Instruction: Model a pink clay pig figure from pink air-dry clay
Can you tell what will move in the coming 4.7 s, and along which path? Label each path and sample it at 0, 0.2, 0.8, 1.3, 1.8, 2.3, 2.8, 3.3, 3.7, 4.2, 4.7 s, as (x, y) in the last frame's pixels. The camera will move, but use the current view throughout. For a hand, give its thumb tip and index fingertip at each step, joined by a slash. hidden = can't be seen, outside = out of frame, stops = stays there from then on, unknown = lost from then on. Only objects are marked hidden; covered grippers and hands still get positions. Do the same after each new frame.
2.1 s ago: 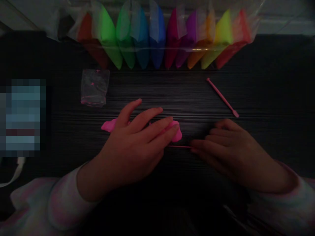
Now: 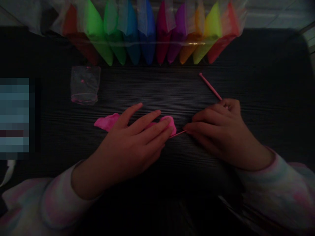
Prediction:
pink clay pig figure: (166, 125) (165, 124) (165, 125) (164, 126) (165, 126) (159, 129) (159, 129) (159, 128) (160, 128) (163, 128) (154, 133)
pink plastic clay knife: (185, 132) (183, 128) (183, 120) (191, 131) (176, 134) (175, 134) (170, 109) (169, 113) (168, 115) (173, 103) (198, 100)
left hand: (160, 144)/(174, 133) (160, 145)/(174, 134) (158, 145)/(170, 133) (155, 143)/(163, 134) (156, 142)/(164, 133) (150, 136)/(152, 127) (155, 139)/(154, 128) (156, 143)/(170, 133) (158, 142)/(171, 133) (157, 146)/(172, 133) (135, 123)/(131, 119)
right hand: (189, 132)/(184, 130) (192, 126)/(182, 125) (188, 123)/(178, 122) (193, 139)/(190, 131) (176, 145)/(173, 127) (180, 142)/(174, 128) (181, 112)/(171, 109) (178, 112)/(168, 111) (179, 113)/(168, 112) (182, 106)/(174, 102) (166, 145)/(152, 117)

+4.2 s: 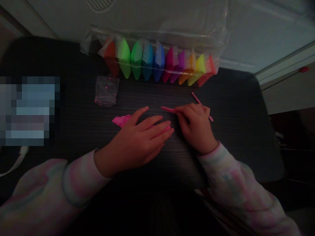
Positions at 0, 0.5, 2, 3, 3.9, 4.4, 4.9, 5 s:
pink clay pig figure: (165, 128) (158, 132) (160, 121) (165, 121) stops
lump of pink clay: (122, 121) hidden (118, 109) (120, 99) (150, 116) (154, 117) (151, 117) (150, 115)
pink plastic clay knife: (173, 111) (194, 108) stops
left hand: (160, 142)/(172, 133) (143, 123)/(139, 120) (121, 93)/(122, 98) (129, 97)/(127, 82) (159, 116)/(149, 112) (161, 120)/(156, 113) (162, 116)/(153, 113) (160, 112)/(151, 110)
right hand: (179, 114)/(173, 111) (166, 143)/(158, 119) (162, 134)/(162, 121) (192, 107)/(183, 104) (150, 132)/(152, 112) (153, 129)/(154, 115) (162, 122)/(160, 116) (166, 118)/(163, 112)

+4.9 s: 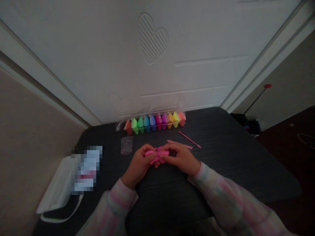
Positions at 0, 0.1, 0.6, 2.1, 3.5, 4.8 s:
lump of pink clay: (154, 155) (152, 155) (152, 154) (150, 159) (142, 152) (138, 152)
small piece of pink clay: hidden hidden hidden (189, 123) (176, 139) (181, 134)
left hand: (159, 153)/(155, 153) (157, 152)/(154, 151) (160, 156)/(155, 153) (159, 160)/(161, 157) (144, 150)/(142, 145) (164, 163)/(170, 157)
right hand: (160, 157)/(159, 154) (161, 154)/(160, 151) (159, 159)/(156, 157) (190, 126)/(190, 123) (176, 131)/(172, 134) (182, 128)/(182, 126)

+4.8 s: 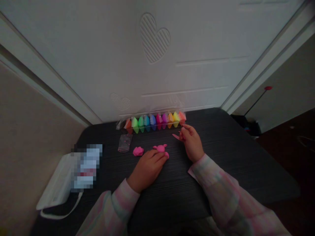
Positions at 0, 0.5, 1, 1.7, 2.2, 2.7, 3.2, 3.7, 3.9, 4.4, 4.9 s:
pink clay pig figure: (161, 151) (159, 147) (157, 145) (157, 149) stops
left hand: (163, 163)/(169, 157) (159, 158)/(165, 151) (159, 156)/(163, 151) (153, 156)/(157, 151) (154, 160)/(158, 152) (154, 162)/(157, 153) (155, 163)/(157, 151) (156, 166)/(158, 152) (158, 167)/(159, 153) stops
right hand: (182, 128)/(182, 126) (181, 129)/(182, 126) (180, 134)/(180, 128) (165, 154)/(157, 151) (166, 156)/(157, 150) (168, 161)/(157, 152) (166, 160)/(157, 151) (164, 160)/(159, 150) (164, 160)/(159, 151) (165, 159)/(159, 148) (165, 158)/(160, 148)

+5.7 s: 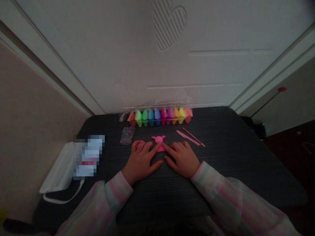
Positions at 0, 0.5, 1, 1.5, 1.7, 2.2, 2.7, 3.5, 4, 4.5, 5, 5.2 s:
pink clay pig figure: (159, 144) (159, 143) (159, 144) (159, 143) (160, 143) (161, 142) (163, 149) (156, 154) (160, 151) (161, 151) (161, 150) (158, 148)
left hand: (161, 162)/(160, 145) (159, 162)/(160, 146) (157, 162)/(159, 149) (158, 153)/(154, 146) (158, 152)/(155, 148) (157, 152)/(156, 145) (159, 160)/(158, 152) (153, 150)/(153, 144) (157, 152)/(157, 144) (159, 151)/(159, 144) (157, 149)/(157, 143) (154, 146)/(154, 141)
right hand: (165, 157)/(162, 145) (164, 160)/(161, 146) (164, 161)/(160, 149) (163, 152)/(165, 145) (163, 151)/(165, 148) (165, 152)/(166, 145) (167, 160)/(167, 150) (165, 165)/(160, 149) (162, 155)/(162, 154) (162, 156)/(161, 155) (161, 157)/(160, 153) (161, 160)/(163, 140)

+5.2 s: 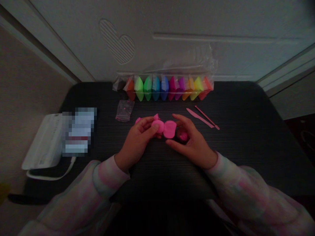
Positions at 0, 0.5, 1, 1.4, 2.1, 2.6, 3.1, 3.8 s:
pink clay pig figure: (164, 128) (166, 131) (166, 131) (167, 131) (160, 126) (170, 132) (170, 133) (164, 135)
left hand: (159, 125)/(159, 118) (162, 129)/(163, 123) (162, 128)/(163, 123) (163, 129)/(162, 122) (155, 127)/(153, 120) (160, 141)/(169, 138) (159, 128)/(162, 126) (165, 134)/(166, 130)
right hand: (167, 142)/(170, 119) (166, 144)/(167, 124) (165, 144)/(168, 124) (167, 142)/(169, 123) (174, 133)/(170, 123) (174, 145)/(174, 117) (173, 144)/(177, 119) (168, 143)/(169, 127)

